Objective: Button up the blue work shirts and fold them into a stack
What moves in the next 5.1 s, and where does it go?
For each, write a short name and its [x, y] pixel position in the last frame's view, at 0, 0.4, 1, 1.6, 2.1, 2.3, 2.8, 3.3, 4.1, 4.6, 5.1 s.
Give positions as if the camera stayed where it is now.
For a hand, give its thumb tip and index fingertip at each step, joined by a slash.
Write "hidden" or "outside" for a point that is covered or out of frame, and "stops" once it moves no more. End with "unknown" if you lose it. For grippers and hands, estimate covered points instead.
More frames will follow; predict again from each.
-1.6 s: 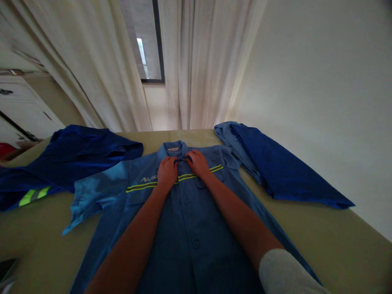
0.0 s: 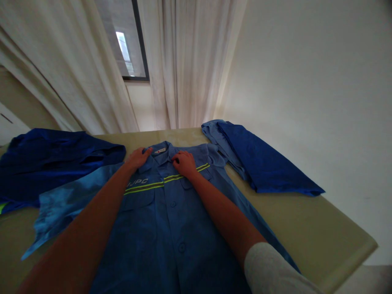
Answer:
light blue work shirt: [168, 219] [168, 218] [173, 241] [168, 247] [166, 255] [165, 258] [165, 257] [165, 258] [166, 258] [171, 258] [176, 246]
right hand: [175, 160]/[172, 160] [176, 159]/[176, 149] [196, 171]/[186, 170] [122, 203]/[125, 185] [122, 189]/[123, 184] [134, 172]/[130, 176] [126, 188]/[130, 174] [135, 187]/[127, 169] [125, 190]/[123, 180] [185, 141]/[189, 135] [215, 159]/[214, 159]

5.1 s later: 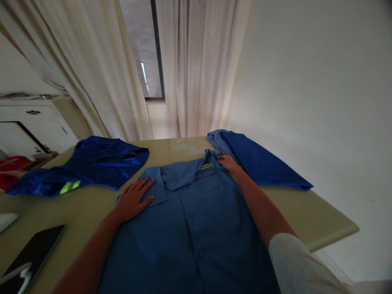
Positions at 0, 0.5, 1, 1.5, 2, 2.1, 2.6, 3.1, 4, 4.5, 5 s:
light blue work shirt: [187, 225] [187, 222] [188, 223] [189, 218] [191, 219] [191, 219] [190, 219] [192, 218] [193, 219] [197, 220] [193, 226]
left hand: [152, 196]/[153, 181] [149, 196]/[151, 181] [190, 162]/[188, 157] [196, 160]/[196, 155] [196, 159]/[200, 158] [198, 160]/[199, 158] [202, 169]/[207, 163] [213, 174]/[215, 169] [218, 181]/[220, 175] [227, 182]/[222, 184] unknown
right hand: [218, 160]/[218, 160] [217, 162]/[213, 158] [217, 168]/[209, 162] [210, 174]/[205, 168] [220, 160]/[220, 157] [229, 152]/[231, 150] [236, 154]/[233, 149] [217, 160]/[212, 155] [202, 176]/[198, 166] [208, 168]/[204, 161] [205, 173]/[206, 162]

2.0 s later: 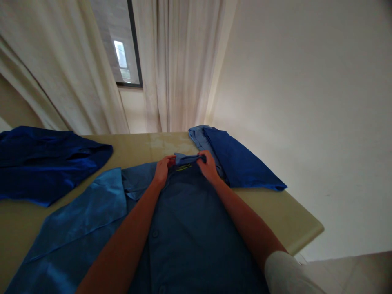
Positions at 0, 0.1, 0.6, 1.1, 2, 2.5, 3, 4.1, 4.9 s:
light blue work shirt: [159, 233] [160, 232] [160, 231] [159, 233] [162, 233] [166, 234] [163, 239] [150, 234] [135, 273]
left hand: [171, 159]/[177, 158] [173, 160]/[175, 157] [178, 170]/[185, 163] [190, 176]/[193, 170] [196, 183]/[198, 176] [204, 187]/[199, 188] unknown
right hand: [198, 160]/[199, 157] [209, 151]/[211, 149] [216, 153]/[214, 147] [194, 161]/[189, 155] [176, 180]/[173, 167] [185, 170]/[181, 161] [181, 175]/[184, 162] [194, 175]/[197, 162] [268, 274]/[251, 266]

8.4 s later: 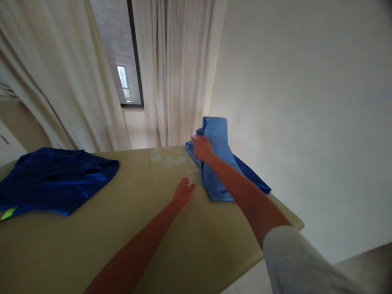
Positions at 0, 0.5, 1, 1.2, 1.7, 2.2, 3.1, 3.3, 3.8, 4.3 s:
light blue work shirt: [217, 155] [218, 177] stops
dark blue shirt with reflective stripe: [52, 180] [45, 182] [141, 197] [148, 194] [150, 226] [163, 206] [174, 84] [172, 95] [169, 113] [160, 153]
left hand: [191, 183]/[190, 179] [77, 194]/[71, 196] [179, 240]/[185, 230] [157, 233]/[158, 211] [101, 264]/[102, 243] [124, 287]/[125, 254] [121, 289]/[126, 269] [120, 291]/[125, 271] [118, 201]/[118, 186] [155, 183]/[149, 167]
right hand: [194, 149]/[191, 142] [171, 184]/[173, 176] [181, 173]/[178, 173] [176, 178]/[178, 173] [171, 217]/[177, 210] [169, 216]/[172, 194] [199, 67]/[176, 79] unknown

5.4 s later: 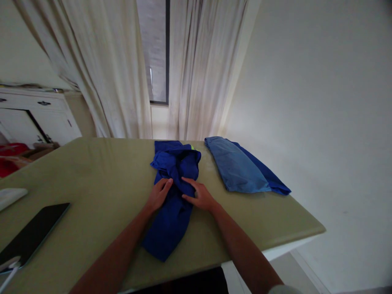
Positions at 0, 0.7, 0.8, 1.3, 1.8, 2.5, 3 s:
dark blue shirt with reflective stripe: [175, 186] [172, 189] [172, 189] [166, 194] [168, 193] [176, 194] [175, 198]
left hand: [172, 180]/[174, 185] [173, 182]/[170, 179] [169, 178]/[168, 178] [160, 175]/[159, 179] [140, 168]/[142, 167] [188, 234]/[198, 223] [164, 173]/[162, 168]
right hand: [185, 196]/[182, 178] [180, 198]/[178, 190] [179, 201]/[178, 198] [195, 175]/[194, 169] [209, 168]/[208, 165] [196, 178]/[194, 172] [201, 181]/[194, 174]

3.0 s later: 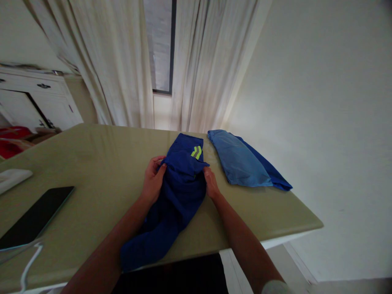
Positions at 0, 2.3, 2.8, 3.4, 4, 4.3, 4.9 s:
dark blue shirt with reflective stripe: [178, 188] [200, 130] [190, 179] [170, 187] [188, 185] [187, 184] [186, 172]
left hand: [168, 163]/[165, 158] [150, 156]/[152, 151] [199, 246]/[212, 238] [135, 260]/[145, 240] [154, 262]/[170, 250] [187, 253]/[203, 244] [142, 162]/[141, 156]

